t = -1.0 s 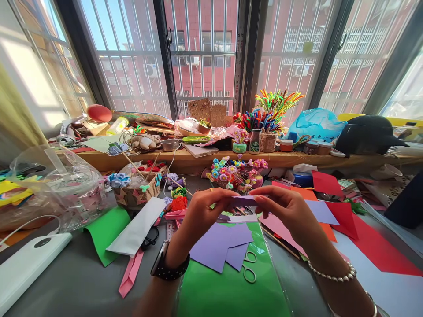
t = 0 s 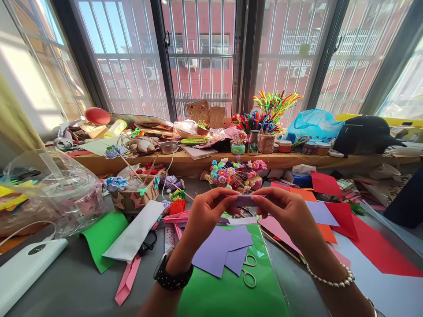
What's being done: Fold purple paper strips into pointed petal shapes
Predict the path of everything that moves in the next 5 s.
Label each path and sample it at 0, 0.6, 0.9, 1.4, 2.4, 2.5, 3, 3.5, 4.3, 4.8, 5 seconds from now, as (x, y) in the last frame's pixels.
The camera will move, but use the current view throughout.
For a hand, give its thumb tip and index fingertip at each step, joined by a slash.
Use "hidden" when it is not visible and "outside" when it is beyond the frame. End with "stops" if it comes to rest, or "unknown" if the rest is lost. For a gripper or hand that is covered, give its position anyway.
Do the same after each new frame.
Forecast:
folded purple paper petal: (246, 202) (244, 201) (243, 203) (245, 208) (245, 205) (245, 203) (245, 199) (244, 202) (241, 208) (251, 213) (251, 215)
left hand: (237, 198)/(239, 196) (240, 196)/(237, 199) (241, 199)/(240, 201) (245, 204)/(244, 206) (239, 203)/(239, 203) (238, 201)/(240, 203) (233, 195)/(236, 197) (238, 195)/(239, 197) (244, 198)/(227, 183) (260, 213)/(242, 192) (259, 214)/(241, 193)
right hand: (255, 197)/(252, 197) (254, 195)/(253, 200) (251, 199)/(249, 202) (250, 202)/(247, 208) (253, 197)/(254, 202) (255, 196)/(254, 201) (259, 192)/(257, 199) (253, 198)/(252, 199) (254, 197)/(251, 204) (253, 193)/(253, 203) (247, 199)/(252, 209)

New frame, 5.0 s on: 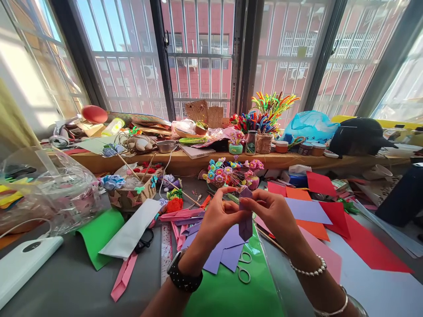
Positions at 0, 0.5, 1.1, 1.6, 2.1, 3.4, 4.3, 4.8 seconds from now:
folded purple paper petal: (246, 213) (244, 197) (246, 211) (241, 203) (239, 202) (232, 196) (231, 196) (244, 214)
left hand: (253, 212)/(237, 191) (238, 200)/(225, 185) (250, 221)/(244, 205) (246, 206)/(233, 190) (245, 204)/(232, 188) (238, 197)/(224, 185) (236, 196)/(222, 186) (249, 216)/(233, 200)
right hand: (242, 197)/(247, 207) (253, 190)/(250, 196) (243, 204)/(250, 212) (243, 199)/(243, 205) (244, 198)/(236, 202) (247, 199)/(247, 206) (238, 199)/(243, 210) (241, 200)/(244, 206)

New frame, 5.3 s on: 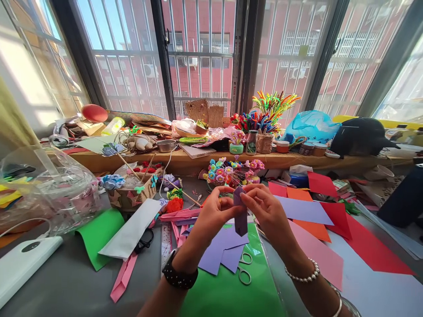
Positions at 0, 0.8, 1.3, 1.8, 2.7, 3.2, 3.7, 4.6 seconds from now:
folded purple paper petal: (240, 210) (224, 202) (219, 206) (210, 212) (206, 220) (185, 223) stops
purple paper strip: (234, 238) (234, 238) (234, 238) (234, 238) (230, 236) (229, 229) (237, 201) hidden
large purple paper sheet: (210, 254) (210, 254) (210, 254) (210, 254) (210, 254) (203, 239) (209, 250) (209, 250)
left hand: (247, 206)/(233, 192) (227, 190)/(213, 182) (224, 199)/(212, 186) (214, 204)/(203, 192) (192, 207)/(186, 207) (191, 203)/(186, 196) (225, 211)/(224, 207) (228, 230)/(227, 224)
right hand: (244, 195)/(244, 205) (239, 201)/(241, 214) (228, 209)/(232, 220) (228, 210)/(233, 220) (244, 231)/(239, 237) (246, 224)/(240, 230) (252, 208)/(243, 205) (182, 283)/(189, 245)

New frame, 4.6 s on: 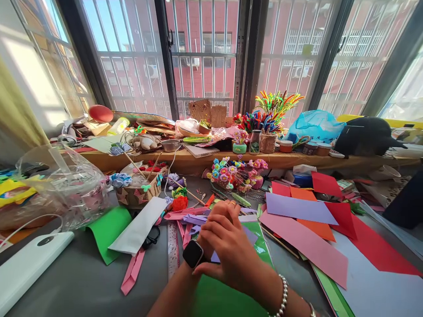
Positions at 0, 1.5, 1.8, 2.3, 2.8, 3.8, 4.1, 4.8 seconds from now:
purple paper strip: hidden hidden (248, 191) (238, 191) (236, 191) (254, 214) stops
left hand: (233, 229)/(231, 223) (235, 199)/(236, 199) (242, 193)/(245, 197) (235, 185)/(243, 192) (235, 188)/(240, 186) (256, 206)/(256, 217) (254, 205)/(254, 220) (256, 207)/(255, 214)
right hand: (191, 277)/(196, 242) (234, 212)/(229, 197) (252, 194)/(252, 183) (256, 201)/(243, 187) (243, 209)/(235, 194) (254, 192)/(249, 195) (253, 192)/(249, 198) (252, 192)/(251, 202)

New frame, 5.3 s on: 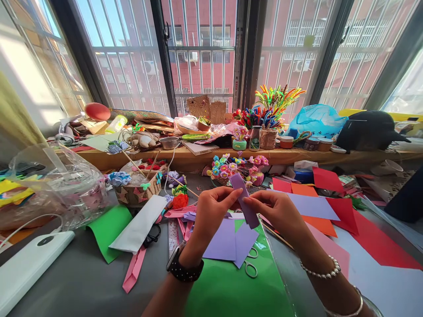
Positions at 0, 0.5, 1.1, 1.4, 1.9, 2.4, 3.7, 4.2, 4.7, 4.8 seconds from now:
purple paper strip: (244, 201) (245, 201) (242, 198) (242, 192) (244, 205) (240, 205) (227, 193) (238, 198) (245, 202) (245, 197)
left hand: (244, 192)/(244, 196) (242, 190)/(241, 199) (238, 189)/(236, 196) (235, 189)/(234, 192) (241, 210)/(246, 211) (228, 205)/(230, 209) (213, 195)/(214, 197) (213, 195)/(216, 197) (237, 202)/(240, 203) (231, 200)/(233, 201)
right hand: (246, 200)/(245, 206) (244, 198)/(244, 209) (245, 199)/(246, 212) (253, 192)/(251, 201) (247, 208)/(246, 214) (253, 207)/(252, 214) (268, 189)/(265, 192) (258, 197)/(254, 201) (254, 201)/(249, 203) (264, 194)/(258, 196)

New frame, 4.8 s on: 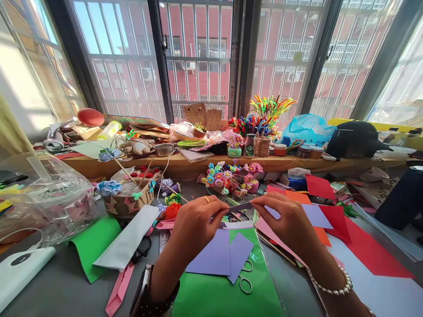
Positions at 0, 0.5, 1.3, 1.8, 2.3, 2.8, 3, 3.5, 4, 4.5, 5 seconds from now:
left hand: (225, 211)/(228, 212) (227, 215)/(231, 213) (228, 211)/(231, 212) (231, 214)/(235, 215) (235, 214)/(237, 210) (229, 211)/(231, 212) (238, 216)/(239, 216) (212, 204)/(215, 204) (232, 211)/(236, 212) (229, 214)/(233, 215) (231, 218)/(239, 217)
right hand: (258, 205)/(252, 207) (250, 211)/(245, 214) (261, 203)/(256, 204) (252, 212)/(247, 215) (252, 211)/(247, 214) (262, 201)/(258, 201) (245, 214)/(242, 219) (252, 206)/(249, 212) (252, 207)/(248, 213) (246, 212)/(243, 220) (243, 216)/(240, 222)

